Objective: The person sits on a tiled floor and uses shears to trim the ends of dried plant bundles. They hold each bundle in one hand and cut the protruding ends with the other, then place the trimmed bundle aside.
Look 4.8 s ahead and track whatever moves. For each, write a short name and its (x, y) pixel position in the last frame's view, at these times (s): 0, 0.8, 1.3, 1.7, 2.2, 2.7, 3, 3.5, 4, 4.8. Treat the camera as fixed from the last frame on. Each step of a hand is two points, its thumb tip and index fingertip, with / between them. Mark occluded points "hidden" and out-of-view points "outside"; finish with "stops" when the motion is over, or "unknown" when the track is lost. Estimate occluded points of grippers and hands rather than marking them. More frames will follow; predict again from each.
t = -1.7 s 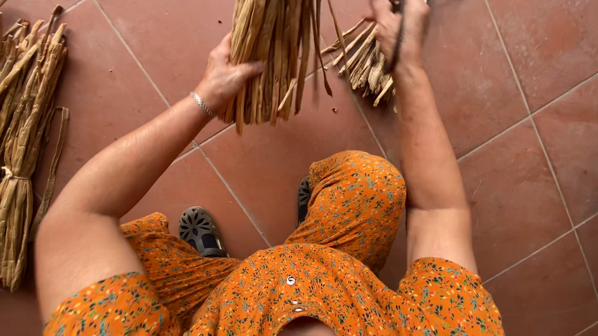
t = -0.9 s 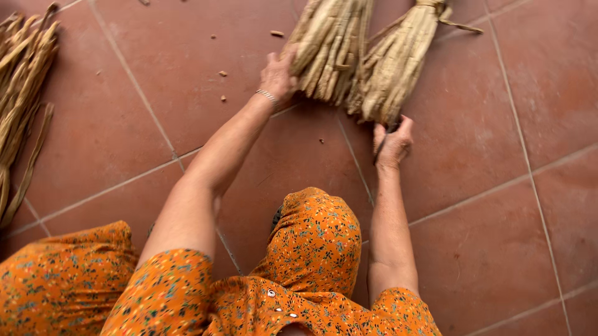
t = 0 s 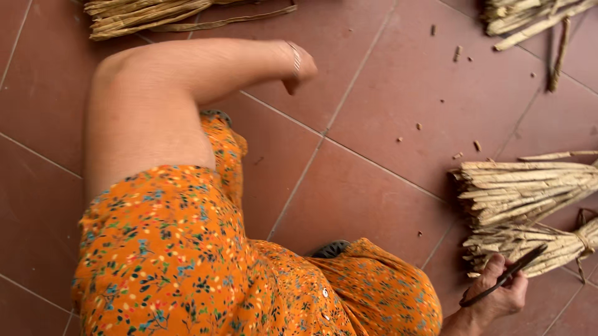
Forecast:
dark metal shears: (505, 275) (341, 153) (357, 176) (397, 256) (417, 290) outside outside (428, 326) (403, 304) (376, 264)
tied bundle of dried stalks: (154, 14) (196, 8) (256, 27) (341, 77) (367, 200) outside (367, 306) (313, 222) (282, 195) (246, 163)
left hand: (288, 79)/(293, 74) (238, 28)/outside (312, 42)/(330, 50) (359, 105)/(384, 113) (357, 167)/(387, 164) (360, 263)/(387, 251) (358, 214)/(375, 198) (330, 161)/(344, 156) (300, 147)/(312, 143) (264, 122)/(281, 120)
right hand: (496, 257)/(499, 262) (327, 151)/(349, 139) (338, 164)/(367, 169) (388, 228)/(411, 243) (397, 268)/(441, 281) outside outside/(435, 330) outside/(436, 294) (407, 310)/(422, 277) (362, 251)/(404, 236)

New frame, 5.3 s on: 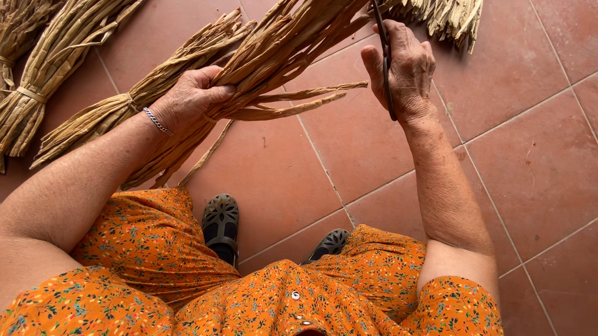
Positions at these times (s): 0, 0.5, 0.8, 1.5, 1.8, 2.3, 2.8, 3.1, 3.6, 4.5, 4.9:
dark metal shears: (384, 56) (380, 57) (381, 59) (394, 58) (405, 57) (377, 74) (319, 113) (317, 104) (317, 103) (313, 111) (320, 104)
tied bundle of dried stalks: (248, 75) (238, 82) (238, 85) (237, 80) (227, 82) (212, 91) (217, 87) (223, 90) (223, 89) (224, 87) (231, 94)
left hand: (234, 90)/(240, 85) (226, 87)/(234, 86) (228, 91)/(232, 93) (223, 91)/(227, 91) (230, 107)/(224, 76) (224, 76)/(225, 53) (219, 64)/(221, 49) (227, 74)/(232, 52) (227, 70)/(235, 50) (221, 58)/(230, 50) (229, 66)/(241, 53)
right hand: (367, 50)/(380, 30) (359, 63)/(381, 37) (359, 66)/(380, 37) (385, 46)/(382, 53) (399, 38)/(390, 38) (379, 73)/(362, 71) (314, 104)/(305, 115) (313, 93)/(306, 106) (316, 98)/(303, 102) (297, 108)/(302, 95) (303, 103)/(315, 92)

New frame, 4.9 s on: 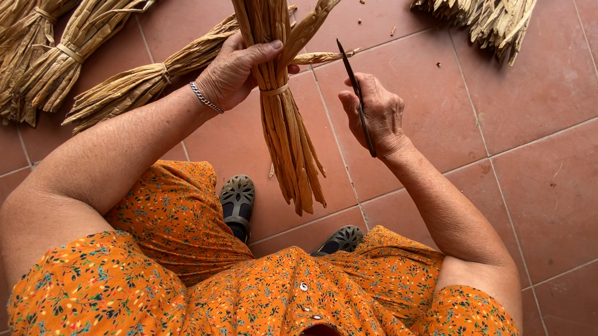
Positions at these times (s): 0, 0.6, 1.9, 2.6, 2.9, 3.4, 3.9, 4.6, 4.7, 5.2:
dark metal shears: (357, 95) (405, 60) (386, 63) (372, 79) (374, 59) (346, 68) (347, 69) (337, 87) (336, 89) (332, 90)
tied bundle of dried stalks: (272, 73) (275, 56) (286, 65) (252, 82) (253, 81) (263, 85) stops
left hand: (276, 44)/(287, 33) (288, 56)/(291, 38) (290, 84)/(281, 53) (261, 79)/(263, 58) (263, 88)/(260, 68) (267, 94)/(267, 72) (270, 95)/(270, 73) (273, 90)/(271, 73) (275, 89)/(274, 73) (283, 90)/(279, 72)
right hand: (341, 92)/(352, 83) (404, 67)/(387, 48) (376, 54)/(374, 54) (355, 66)/(364, 71) (363, 55)/(356, 49) (356, 42)/(327, 66) (358, 48)/(328, 67) (330, 76)/(324, 85) (325, 78)/(325, 87) (327, 78)/(320, 91)

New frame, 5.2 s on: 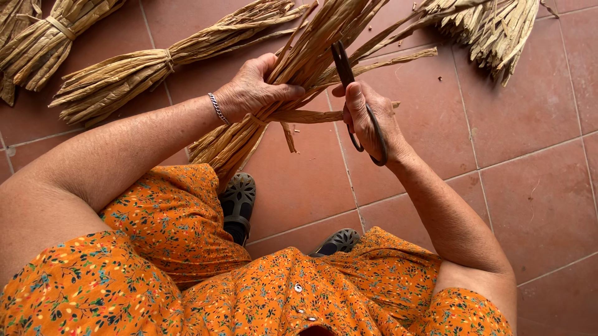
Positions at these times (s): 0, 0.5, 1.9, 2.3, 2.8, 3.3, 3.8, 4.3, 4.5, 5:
dark metal shears: (353, 97) (356, 96) (352, 99) (354, 104) (355, 104) (408, 84) (451, 94) (468, 88) (474, 88) (475, 95)
tied bundle of dried stalks: (282, 86) (284, 86) (284, 86) (285, 89) (282, 88) (276, 91) (272, 83) (279, 84) (280, 84) (282, 68)
left hand: (300, 91)/(295, 72) (302, 87)/(302, 77) (302, 88)/(302, 72) (304, 95)/(301, 78) (304, 89)/(303, 70) (298, 82)/(301, 72) (283, 57)/(286, 55) (288, 66)/(291, 66) (289, 68)/(294, 66) (297, 36)/(298, 32)
right hand: (354, 86)/(338, 97) (354, 79)/(342, 96) (362, 85)/(335, 104) (357, 82)/(334, 100) (367, 83)/(343, 112) (434, 72)/(386, 77) (489, 81)/(441, 73) (493, 69)/(460, 64) (495, 75)/(461, 75) (488, 70)/(469, 77)

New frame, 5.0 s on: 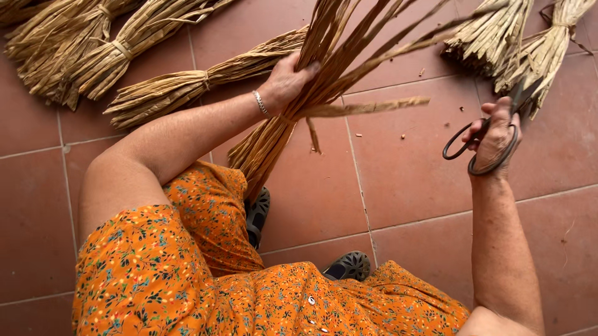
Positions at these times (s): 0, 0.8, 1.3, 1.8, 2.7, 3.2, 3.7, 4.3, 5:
dark metal shears: (493, 126) (385, 174) (414, 168) (435, 160) (460, 160) (467, 162) (541, 165) (543, 167) (542, 163)
tied bundle of dried stalks: (304, 91) (371, 82) (411, 85) (419, 81) (446, 68) (463, 75) (547, 114) (543, 120) (517, 116)
tied bundle of dried stalks: (207, 78) (207, 78) (207, 78) (207, 78) (207, 78) (207, 78) (207, 78) (209, 76) (229, 78)
left hand: (319, 64)/(321, 61) outside (408, 95)/(399, 79) (414, 93)/(408, 79) (417, 128)/(419, 100) (409, 129)/(402, 98) (277, 156)/(260, 128) (216, 100)/(205, 58) (209, 110)/(195, 84)
right hand: (506, 102)/(487, 108) (358, 178)/(380, 152) (391, 159)/(403, 149) (400, 161)/(424, 137) (427, 156)/(450, 126) (433, 151)/(454, 130) (506, 148)/(540, 135) (506, 149)/(543, 139) (507, 142)/(546, 128)

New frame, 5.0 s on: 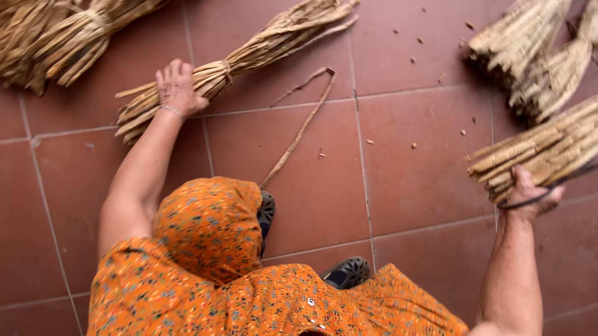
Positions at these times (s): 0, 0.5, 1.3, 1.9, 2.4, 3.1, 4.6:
dark metal shears: (547, 189) (539, 200) (512, 165) (413, 137) (374, 140) (356, 146) (411, 149)
tied bundle of dried stalks: (540, 149) (562, 176) (587, 149) stops
tied bundle of dried stalks: (232, 68) (250, 76) (289, 88) (260, 121) (331, 135) (327, 135) (341, 115)
left hand: (205, 98)/(189, 67) (224, 119)/(206, 90) (257, 127)/(257, 103) (264, 105)/(261, 81) (275, 161)/(273, 122) (339, 104)/(343, 96) (337, 117)/(333, 100)
right hand: (516, 164)/(557, 154) (520, 182)/(549, 188) (518, 147)/(510, 153) (414, 103)/(402, 104) (376, 117)/(374, 107) (351, 127)/(353, 118) (445, 146)/(392, 132)

